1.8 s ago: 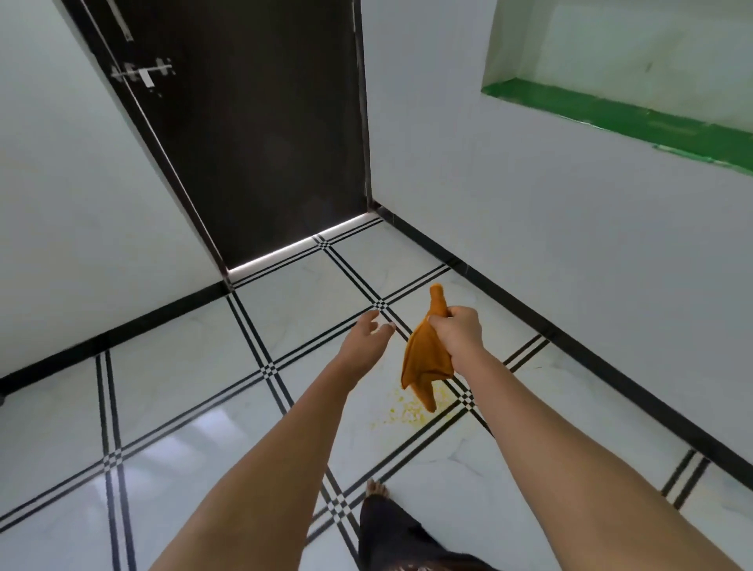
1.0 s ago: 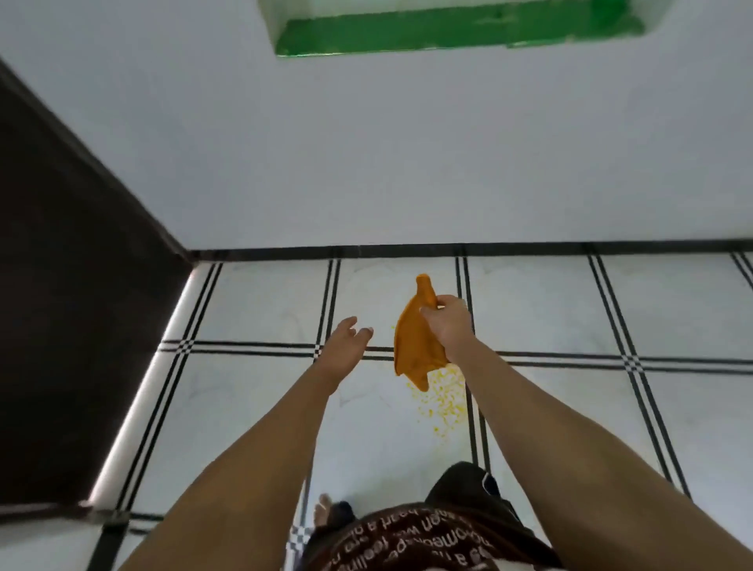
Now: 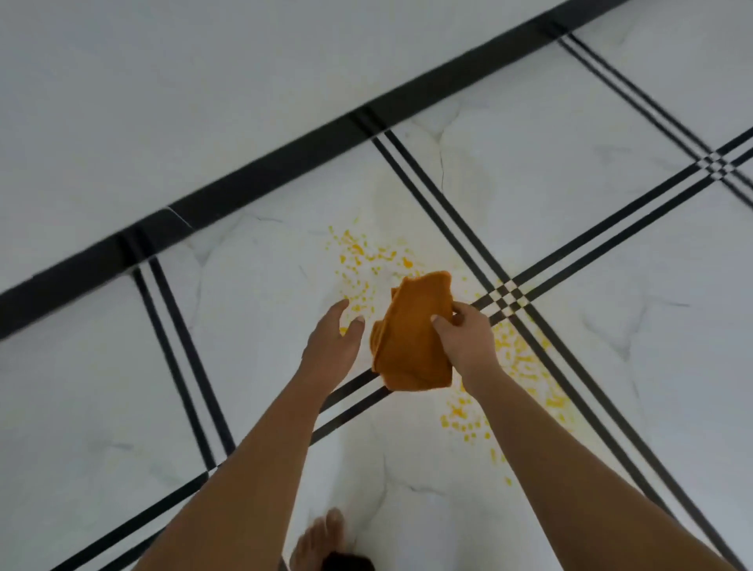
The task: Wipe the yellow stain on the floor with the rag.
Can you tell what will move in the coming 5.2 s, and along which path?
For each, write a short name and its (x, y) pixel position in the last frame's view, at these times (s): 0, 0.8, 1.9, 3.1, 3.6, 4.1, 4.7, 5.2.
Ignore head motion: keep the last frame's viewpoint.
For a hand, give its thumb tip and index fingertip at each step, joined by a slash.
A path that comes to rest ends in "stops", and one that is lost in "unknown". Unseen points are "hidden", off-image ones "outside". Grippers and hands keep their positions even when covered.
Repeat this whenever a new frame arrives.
orange rag: (414, 333) (405, 294) (378, 281) (444, 297) (482, 312) (551, 322) (557, 364) (597, 484)
left hand: (360, 314)/(348, 295) (305, 257)/(288, 238) (305, 256)/(289, 234) (340, 329)/(332, 305) (425, 294)/(423, 267) (470, 298)/(468, 272) (469, 344)/(466, 317) (495, 374)/(498, 346)
right hand: (434, 312)/(442, 300) (377, 284)/(387, 259) (349, 280)/(346, 257) (413, 291)/(421, 264) (451, 307)/(456, 280) (522, 318)/(522, 290) (525, 351)/(532, 325) (566, 488)/(560, 449)

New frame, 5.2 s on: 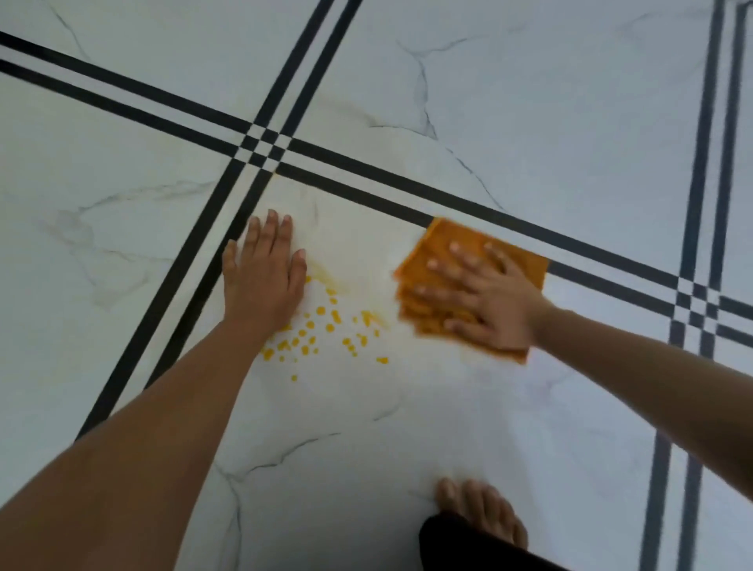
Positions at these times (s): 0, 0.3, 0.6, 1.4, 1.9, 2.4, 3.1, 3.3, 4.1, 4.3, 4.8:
orange rag: (473, 290) (455, 317) (393, 296) (297, 303) (379, 303) (372, 317) (352, 260) (347, 180) (307, 140) (309, 147) (263, 203)
left hand: (296, 250)/(282, 214) (285, 266)/(267, 230) (251, 295)/(225, 259) (200, 382)/(168, 351) (245, 378)/(214, 335) (267, 346)/(238, 301) (261, 275)/(236, 239) (248, 232)/(223, 200) (303, 112)/(265, 88) (331, 121)/(285, 99) (286, 203)/(262, 153)
right hand: (446, 319)/(420, 282) (429, 348)/(404, 310) (363, 323)/(337, 287) (263, 342)/(234, 300) (333, 325)/(324, 278) (325, 340)/(313, 297) (323, 269)/(309, 228) (314, 178)/(317, 142) (380, 120)/(391, 92) (379, 140)/(387, 109) (334, 168)/(339, 136)

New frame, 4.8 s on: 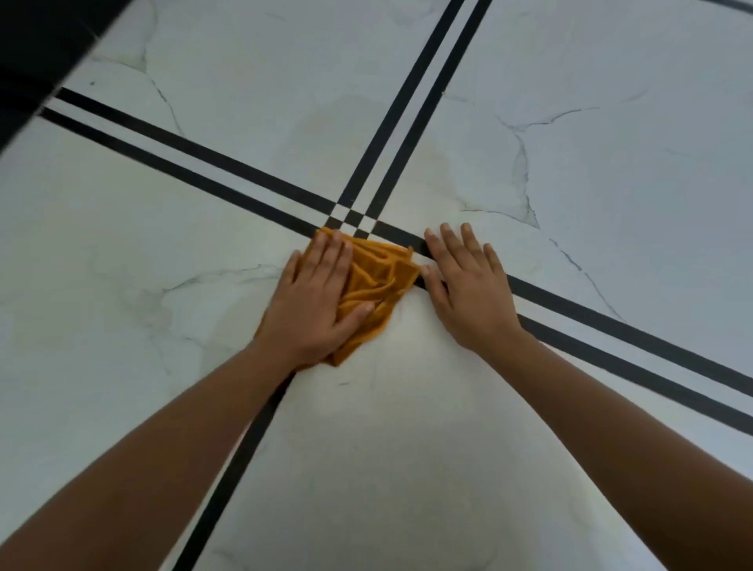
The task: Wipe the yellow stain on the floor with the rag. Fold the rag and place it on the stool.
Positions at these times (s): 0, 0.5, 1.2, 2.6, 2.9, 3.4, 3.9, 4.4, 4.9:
orange rag: (344, 294) (248, 302) (221, 379) hidden hidden hidden hidden hidden hidden
left hand: (370, 299)/(345, 238) (270, 302)/(224, 264) (195, 349)/(162, 322) unknown
right hand: (425, 263)/(430, 224) (374, 322)/(372, 275) (268, 324)/(264, 281) unknown

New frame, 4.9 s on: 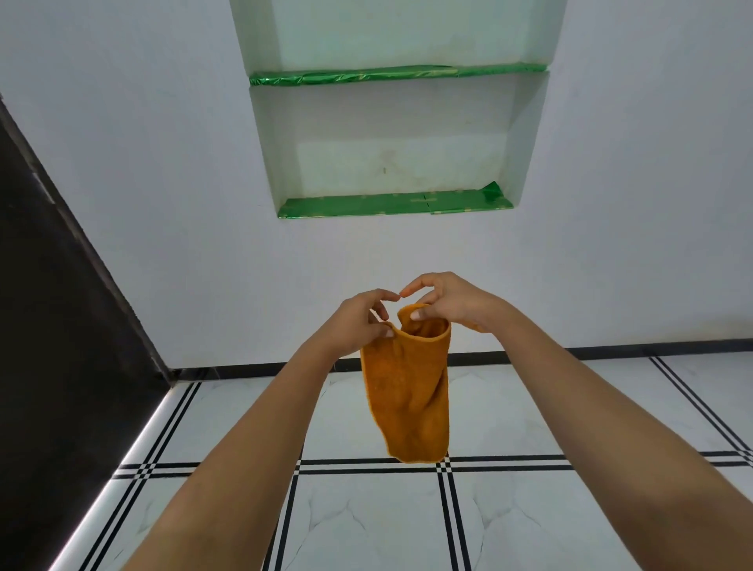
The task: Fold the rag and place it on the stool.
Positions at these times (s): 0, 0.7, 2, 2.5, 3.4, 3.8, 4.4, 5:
orange rag: (409, 386) (399, 370) (408, 330) (394, 263) (398, 341) (393, 361) (491, 408) outside
left hand: (394, 326)/(400, 296) (396, 297)/(386, 303) (384, 314)/(371, 277) (370, 204)/(360, 209) (375, 318)/(373, 317) (387, 312)/(380, 302) (446, 353)/(446, 357) outside
right hand: (409, 317)/(399, 293) (430, 327)/(425, 336) (438, 315)/(437, 283) (439, 208)/(443, 209) (411, 328)/(421, 325) (382, 339)/(386, 330) (494, 383)/(499, 382) outside

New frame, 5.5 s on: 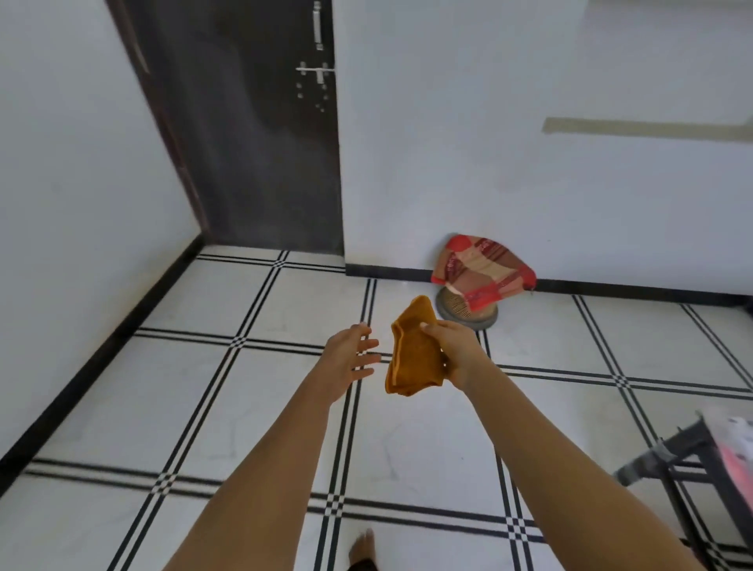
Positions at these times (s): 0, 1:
orange rag: (415, 348) (498, 212)
left hand: (365, 325)/(372, 332) (479, 195)/(481, 204)
right hand: (417, 322)/(426, 321) (498, 200)/(503, 205)

